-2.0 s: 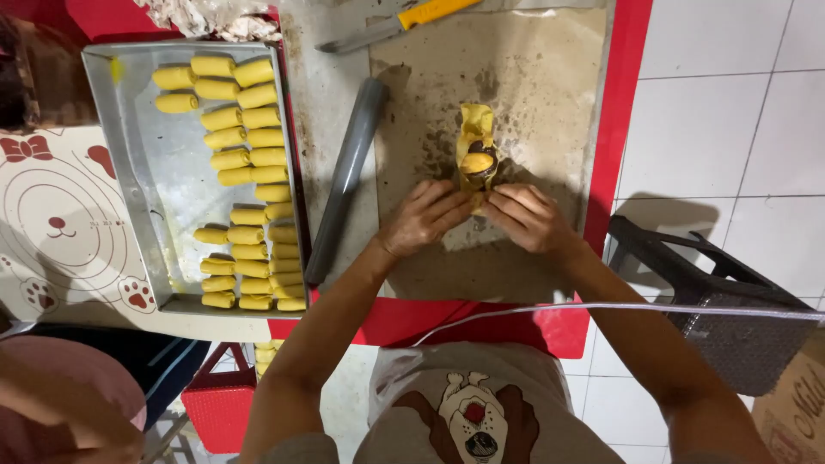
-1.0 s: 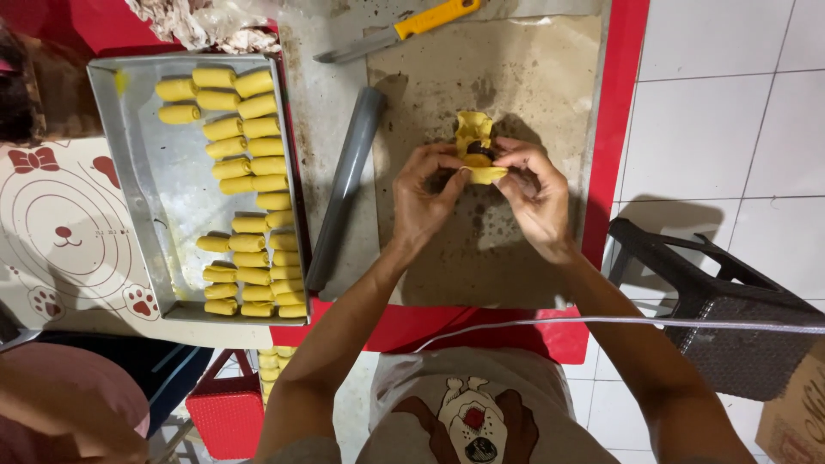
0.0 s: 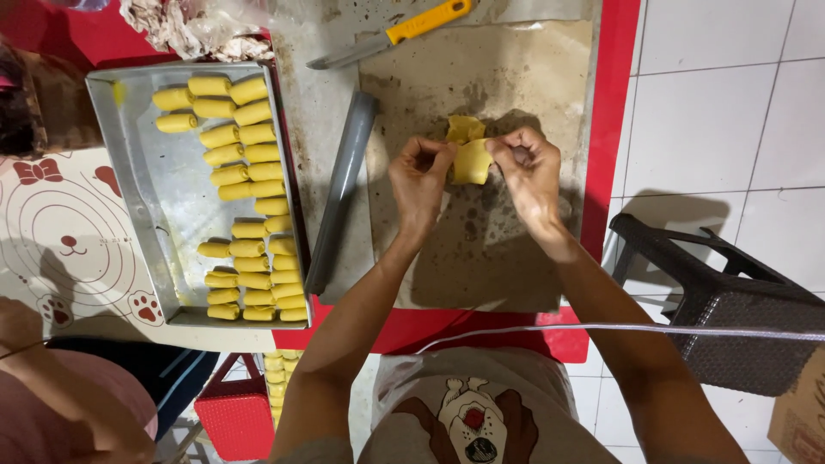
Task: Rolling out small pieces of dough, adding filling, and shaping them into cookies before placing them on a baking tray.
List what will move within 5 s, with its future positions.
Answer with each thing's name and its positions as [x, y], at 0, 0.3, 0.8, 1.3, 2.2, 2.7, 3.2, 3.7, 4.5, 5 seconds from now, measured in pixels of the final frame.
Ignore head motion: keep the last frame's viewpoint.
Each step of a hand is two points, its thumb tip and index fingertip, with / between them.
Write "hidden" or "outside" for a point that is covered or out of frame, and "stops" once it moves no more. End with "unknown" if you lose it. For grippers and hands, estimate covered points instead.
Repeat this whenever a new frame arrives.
left hand: [451, 144]/[451, 152] [451, 145]/[445, 143] [465, 173]/[474, 149] [466, 177]/[475, 146] [477, 185]/[476, 146] [476, 188]/[473, 148] [477, 188]/[474, 149] [460, 177]/[448, 163] [452, 171]/[451, 172] [444, 171]/[445, 170]
right hand: [491, 142]/[495, 148] [488, 143]/[494, 146] [484, 144]/[490, 141] [502, 164]/[499, 147] [486, 177]/[494, 169] [483, 166]/[492, 164] [488, 165]/[494, 162] [494, 161]/[495, 155] [485, 163]/[487, 160] [483, 163]/[488, 157]

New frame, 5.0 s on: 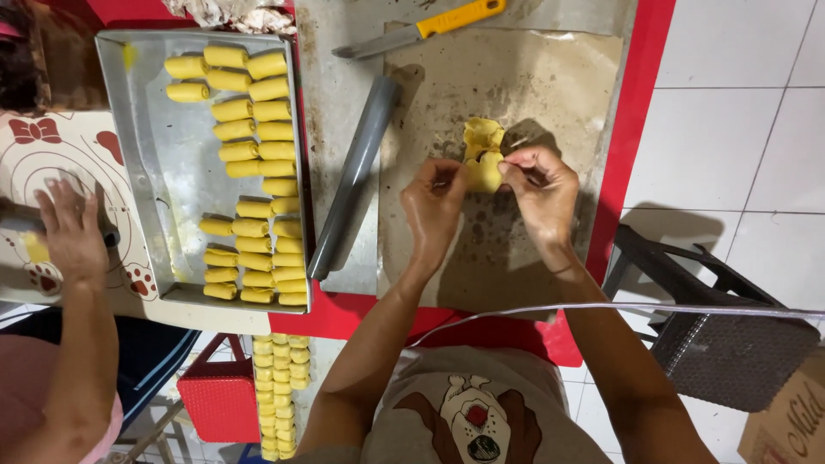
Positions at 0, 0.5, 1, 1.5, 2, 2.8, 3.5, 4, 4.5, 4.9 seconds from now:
gray pipe rolling pin: [353, 178] [353, 178] [353, 178] [353, 178] [353, 178] [353, 178] [353, 178] [356, 173] [470, 111] [512, 108]
left hand: [461, 167]/[463, 165] [459, 178]/[460, 168] [467, 169]/[465, 167] [466, 167]/[467, 169] [462, 166]/[460, 162] [464, 176]/[434, 144] [438, 169]/[426, 154] [363, 174]/[347, 148] [446, 152]/[446, 133] [455, 154]/[457, 141]
right hand: [501, 162]/[507, 157] [508, 163]/[507, 152] [516, 178]/[521, 166] [502, 179]/[505, 174] [508, 173]/[517, 164] [507, 179]/[519, 162] [525, 170]/[522, 164] [389, 116]/[357, 105] [523, 127]/[517, 80] [559, 142]/[567, 104]

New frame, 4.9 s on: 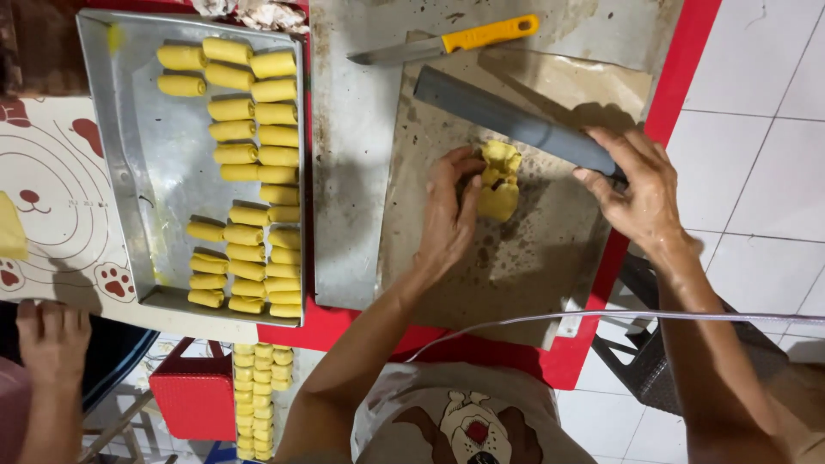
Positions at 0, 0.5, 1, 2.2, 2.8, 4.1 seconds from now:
gray pipe rolling pin: [531, 129] [522, 151] [509, 158] [510, 158] [512, 145] [507, 116]
left hand: [476, 179]/[477, 163] [451, 175]/[473, 160] [438, 155]/[456, 130] [443, 154]/[463, 127] [462, 130]/[470, 79] [464, 120]/[464, 58]
right hand: [579, 170]/[591, 132] [563, 183]/[573, 143] [547, 180]/[543, 149] [545, 182]/[539, 147] [540, 155]/[542, 107] [538, 128]/[540, 83]

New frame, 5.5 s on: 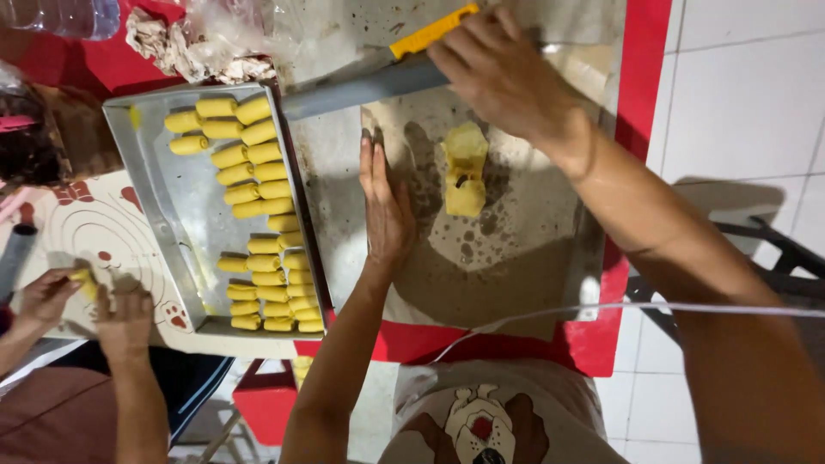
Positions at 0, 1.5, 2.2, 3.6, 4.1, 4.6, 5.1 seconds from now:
yellow dough piece with filling: [464, 171] [471, 177] [475, 179] [484, 185] [479, 193] [488, 204] [488, 202]
gray pipe rolling pin: [406, 77] [398, 93] stops
left hand: [397, 180]/[377, 148] [435, 147]/[454, 134] [454, 156]/[458, 150] [476, 212]/[477, 143] [464, 214]/[448, 185] [483, 220]/[476, 185] [465, 208]/[494, 172]
right hand: [455, 76]/[435, 45] [469, 133]/[471, 132] [464, 162]/[460, 138] [506, 192]/[496, 178] [503, 200]/[494, 194] [524, 203]/[517, 194] [507, 182]/[495, 175]

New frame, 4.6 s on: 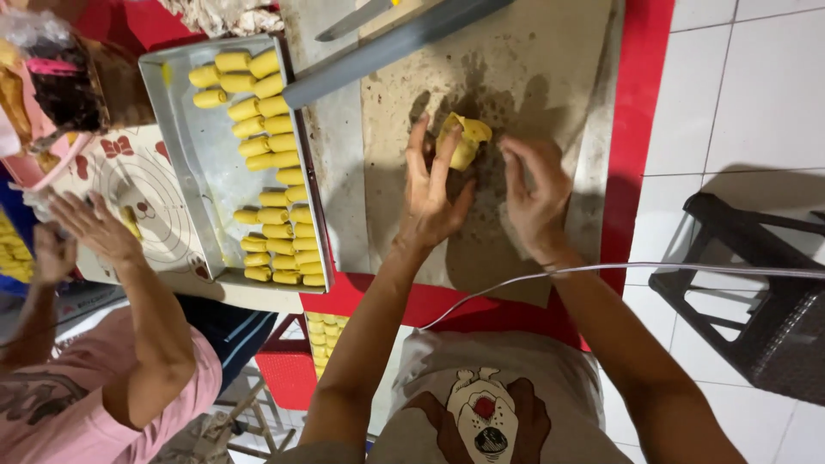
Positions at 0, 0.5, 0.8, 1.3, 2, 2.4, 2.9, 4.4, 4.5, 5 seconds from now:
yellow dough piece with filling: [464, 140] [464, 144] [463, 144] [463, 145] [464, 145] [457, 139] [442, 135] [435, 137] [435, 136] [448, 138]
left hand: [473, 171]/[458, 126] [456, 160]/[482, 118] [457, 161]/[475, 121] [455, 158]/[463, 120] [470, 174]/[458, 129] [451, 165]/[427, 134] [438, 149]/[430, 121] [426, 149]/[411, 125] [434, 152]/[419, 125] [449, 165]/[438, 120]
right hand: [510, 149]/[501, 137] [499, 132]/[485, 123] [496, 146]/[483, 132] [487, 173]/[479, 144] [488, 168]/[479, 150] [497, 129]/[486, 110] [452, 125]/[439, 106] [442, 164]/[446, 124] [437, 167]/[437, 131] [476, 152]/[456, 107]

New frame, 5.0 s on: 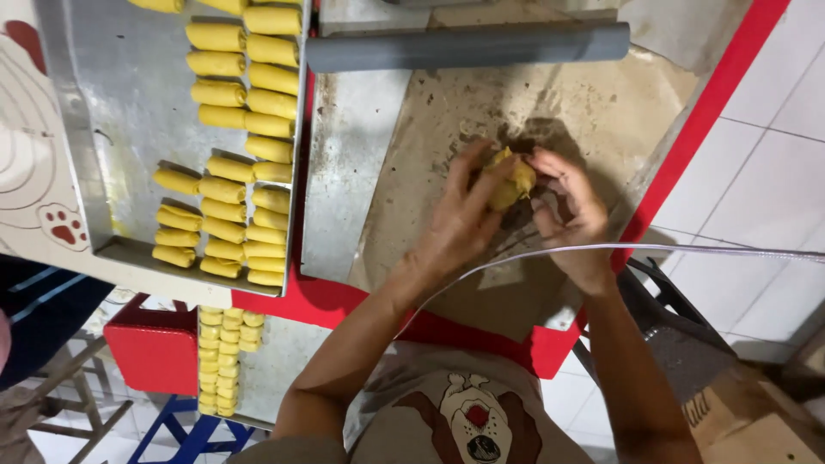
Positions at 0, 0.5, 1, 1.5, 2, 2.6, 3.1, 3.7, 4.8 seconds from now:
yellow dough piece with filling: [511, 179] [490, 172] [430, 172] [335, 178] [288, 193] [371, 199] [456, 205] [470, 198] [462, 204]
left hand: [494, 203]/[516, 161] [497, 207]/[490, 142] [445, 192]/[427, 135] [314, 191]/[310, 148] [305, 210]/[269, 149] [386, 209]/[341, 164] [465, 221]/[455, 180] [479, 212]/[474, 180] [472, 211]/[464, 175]
right hand: [532, 200]/[537, 152] [490, 191]/[518, 143] [453, 187]/[450, 141] [347, 172]/[349, 151] [287, 237]/[285, 154] [385, 218]/[386, 206] [470, 211]/[477, 206] [487, 207]/[490, 200] [481, 195]/[480, 184]

